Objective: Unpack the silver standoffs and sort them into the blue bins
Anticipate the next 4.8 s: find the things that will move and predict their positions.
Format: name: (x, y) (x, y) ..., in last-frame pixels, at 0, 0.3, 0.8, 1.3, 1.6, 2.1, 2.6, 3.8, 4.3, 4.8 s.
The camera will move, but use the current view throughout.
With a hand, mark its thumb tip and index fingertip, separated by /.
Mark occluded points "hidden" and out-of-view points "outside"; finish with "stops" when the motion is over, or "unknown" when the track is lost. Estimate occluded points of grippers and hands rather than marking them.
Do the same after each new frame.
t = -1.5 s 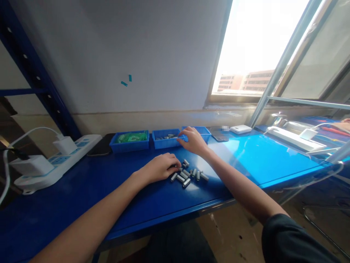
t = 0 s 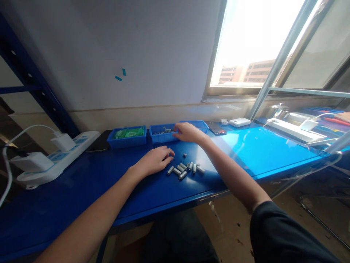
left hand: (172, 157)/(174, 156) (172, 157)/(174, 156) (172, 157)/(174, 157) (173, 158)/(174, 156) (173, 158)/(174, 157) (173, 158)/(175, 157) (173, 159)/(175, 157) (184, 167)/(186, 153) (178, 164)/(185, 160) (167, 155)/(167, 150)
right hand: (174, 133)/(173, 130) (184, 155)/(180, 154) (201, 107)/(199, 102) (188, 166)/(183, 163) (182, 149)/(179, 151) (197, 129)/(197, 128) (198, 163)/(190, 161) (192, 120)/(193, 118) (178, 139)/(176, 139) (171, 156)/(164, 149)

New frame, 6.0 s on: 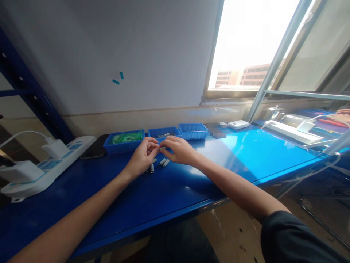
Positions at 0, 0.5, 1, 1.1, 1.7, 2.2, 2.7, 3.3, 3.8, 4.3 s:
silver standoff: hidden hidden (139, 167) (139, 167) (138, 139) hidden hidden hidden hidden hidden
silver standoff: (162, 161) (162, 161) (162, 161) (162, 161) (162, 161) (162, 161) (157, 137) hidden hidden hidden
silver standoff: (166, 163) (166, 163) (166, 163) (166, 163) (166, 163) (166, 163) (166, 163) (166, 163) (164, 148) hidden
silver standoff: hidden hidden (145, 165) (145, 165) (145, 165) (145, 165) (145, 165) (143, 158) hidden hidden
silver standoff: hidden hidden (143, 171) (143, 171) (143, 171) (143, 171) (143, 171) (143, 171) (143, 171) (153, 147)
left hand: (161, 147)/(157, 143) (157, 157)/(154, 158) (144, 155)/(142, 158) (142, 164)/(138, 165) (139, 144)/(137, 141) (158, 136)/(157, 129) (145, 173)/(148, 162) (147, 160)/(149, 152) (153, 144)/(152, 141) (155, 151)/(152, 143)
right hand: (162, 152)/(161, 149) (173, 137)/(173, 132) (151, 170)/(154, 163) (151, 168)/(153, 164) (155, 145)/(154, 144) (166, 153)/(164, 145) (161, 145)/(158, 143) (167, 144)/(167, 139) (167, 148)/(161, 143) (174, 129)/(175, 129)

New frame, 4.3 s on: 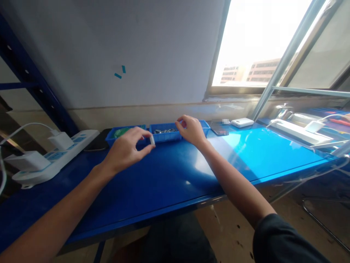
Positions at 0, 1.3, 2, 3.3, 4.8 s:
blue plastic bin: (202, 128) (196, 124) (195, 122) (209, 131) (201, 130)
pile of small metal screws: hidden (193, 127) (196, 128) (214, 132) (205, 133)
left hand: (155, 145)/(152, 137) (167, 150)/(167, 138) (167, 151)/(167, 141) (168, 150)/(167, 144) (167, 152)/(167, 148)
right hand: (175, 124)/(176, 125) (199, 129)/(200, 134) (204, 129)/(205, 116) (218, 128)/(219, 129) (210, 124)/(209, 122)

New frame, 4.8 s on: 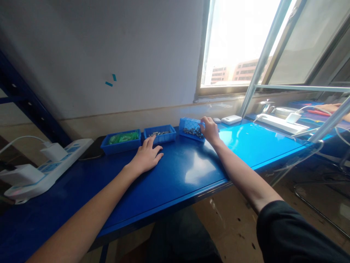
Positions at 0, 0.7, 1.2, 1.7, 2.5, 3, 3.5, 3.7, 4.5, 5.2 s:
blue plastic bin: (192, 130) (193, 128) (192, 127) (196, 119) (191, 126) stops
blue plastic bin: (160, 134) (160, 134) (160, 134) (160, 134) (160, 136) (158, 136) (156, 136) (156, 131) (157, 125) (156, 129)
pile of small metal screws: (193, 132) (196, 136) (198, 141) stops
pile of silver standoffs: (160, 133) (160, 133) (160, 133) (160, 133) (161, 136) (159, 137) (159, 139) (163, 148) hidden hidden
left hand: (162, 154)/(162, 150) (163, 153)/(162, 150) (164, 153)/(162, 146) (164, 153)/(162, 143) (157, 145)/(155, 138) (154, 147)/(157, 146) (157, 149)/(156, 136) (167, 151)/(160, 136) unknown
right hand: (200, 124)/(200, 122) (202, 125)/(203, 124) (203, 127)/(202, 122) (202, 116)/(205, 117) (175, 138)/(174, 141) (172, 127)/(174, 135) (169, 119)/(166, 121) (168, 123)/(164, 121) (161, 106)/(166, 113) (162, 133)/(163, 125)

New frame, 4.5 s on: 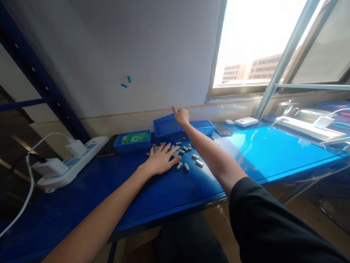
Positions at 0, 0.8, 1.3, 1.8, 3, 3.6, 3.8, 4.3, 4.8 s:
blue plastic bin: (168, 126) (167, 130) (174, 132) stops
blue plastic bin: (133, 142) (133, 142) (135, 142) hidden (157, 122) (141, 133) (145, 135) (144, 134) (140, 144)
bunch of green plastic bags: (135, 137) (135, 137) (135, 137) hidden (160, 153) (172, 156) stops
right hand: (173, 107)/(177, 114) (173, 134)/(174, 126) (178, 136)/(181, 133) (180, 134)/(182, 130) (160, 159)/(160, 138) (178, 133)/(180, 126) (185, 132)/(189, 126) (182, 133)/(183, 126) (184, 135)/(184, 130)

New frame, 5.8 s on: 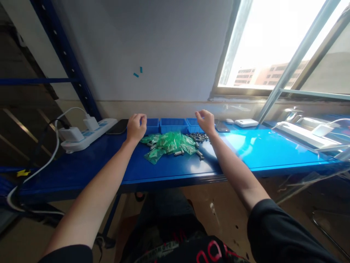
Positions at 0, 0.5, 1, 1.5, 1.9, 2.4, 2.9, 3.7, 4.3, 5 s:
pile of small metal screws: (199, 137) (201, 137) (194, 138) (192, 141) (193, 140) stops
small green plastic bag: hidden hidden hidden (155, 141) (153, 129) (157, 127) (156, 127) (163, 94) (152, 119) (183, 105)
left hand: (146, 117)/(147, 117) (152, 130)/(151, 135) (156, 132)/(156, 134) (158, 136)/(156, 135) (151, 126)/(149, 120) (160, 129)/(159, 120) (154, 119)/(155, 119) (155, 134)/(153, 133) (152, 120)/(150, 122) (205, 163)/(203, 162)
right hand: (197, 113)/(197, 116) (206, 129)/(207, 133) (194, 131)/(196, 134) (187, 130)/(188, 137) (165, 120)/(167, 123) (159, 121)/(161, 126) (162, 126)/(157, 126) (161, 104)/(159, 95) (155, 118)/(156, 125) (190, 104)/(187, 104)

